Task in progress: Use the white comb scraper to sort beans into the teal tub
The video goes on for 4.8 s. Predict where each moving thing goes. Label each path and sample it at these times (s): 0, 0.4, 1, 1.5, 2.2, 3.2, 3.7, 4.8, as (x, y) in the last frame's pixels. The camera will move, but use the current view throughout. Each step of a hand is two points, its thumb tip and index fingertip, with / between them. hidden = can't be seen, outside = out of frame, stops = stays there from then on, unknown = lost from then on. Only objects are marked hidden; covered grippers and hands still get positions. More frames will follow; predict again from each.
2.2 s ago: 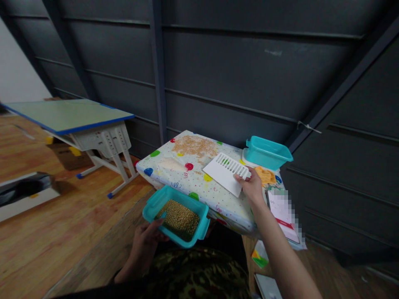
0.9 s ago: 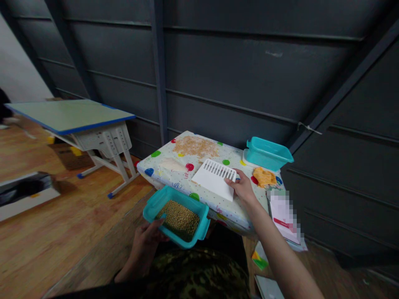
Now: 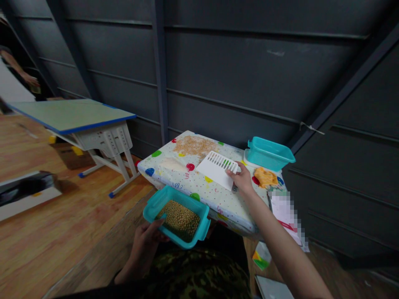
white comb scraper: (218, 169) (213, 174) (217, 175) (219, 160) (215, 161) (211, 163) (210, 165) (212, 173)
right hand: (226, 170)/(232, 164) (223, 174)/(227, 167) (227, 175)/(233, 168) (226, 161)/(231, 157) (223, 161)/(227, 155) (219, 162)/(222, 154) (219, 165)/(221, 157) (222, 172)/(224, 163)

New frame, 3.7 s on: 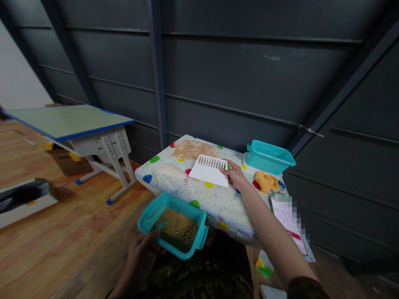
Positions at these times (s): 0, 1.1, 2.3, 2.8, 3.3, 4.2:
white comb scraper: (209, 170) (212, 178) (211, 189) (209, 190) (209, 193) (235, 174)
right hand: (219, 170)/(221, 161) (221, 178)/(224, 168) (221, 189)/(225, 179) (219, 191)/(224, 181) (218, 193)/(225, 183) (244, 178)/(249, 171)

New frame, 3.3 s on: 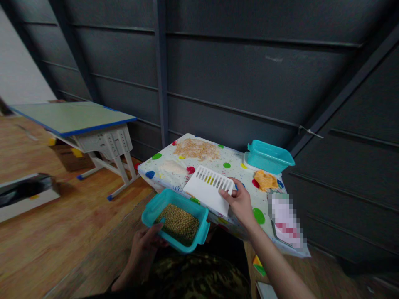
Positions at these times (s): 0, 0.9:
white comb scraper: (210, 189) (235, 172)
right hand: (219, 189)/(226, 181) (244, 176)/(249, 169)

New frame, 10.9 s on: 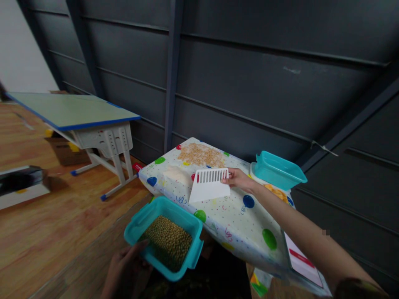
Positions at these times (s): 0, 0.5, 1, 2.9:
white comb scraper: (210, 184) (190, 167) (213, 171) (215, 163)
right hand: (220, 184)/(220, 178) (199, 166)/(200, 161) (219, 176)/(225, 181) (224, 167)/(225, 166)

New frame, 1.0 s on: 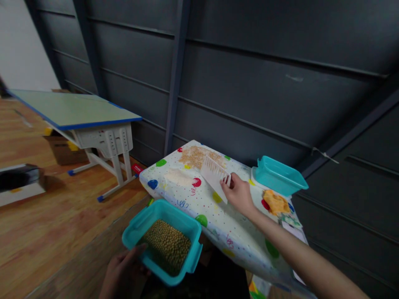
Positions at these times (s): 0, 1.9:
white comb scraper: (215, 175) (217, 167)
right hand: (221, 181)/(227, 185) (225, 171)/(226, 170)

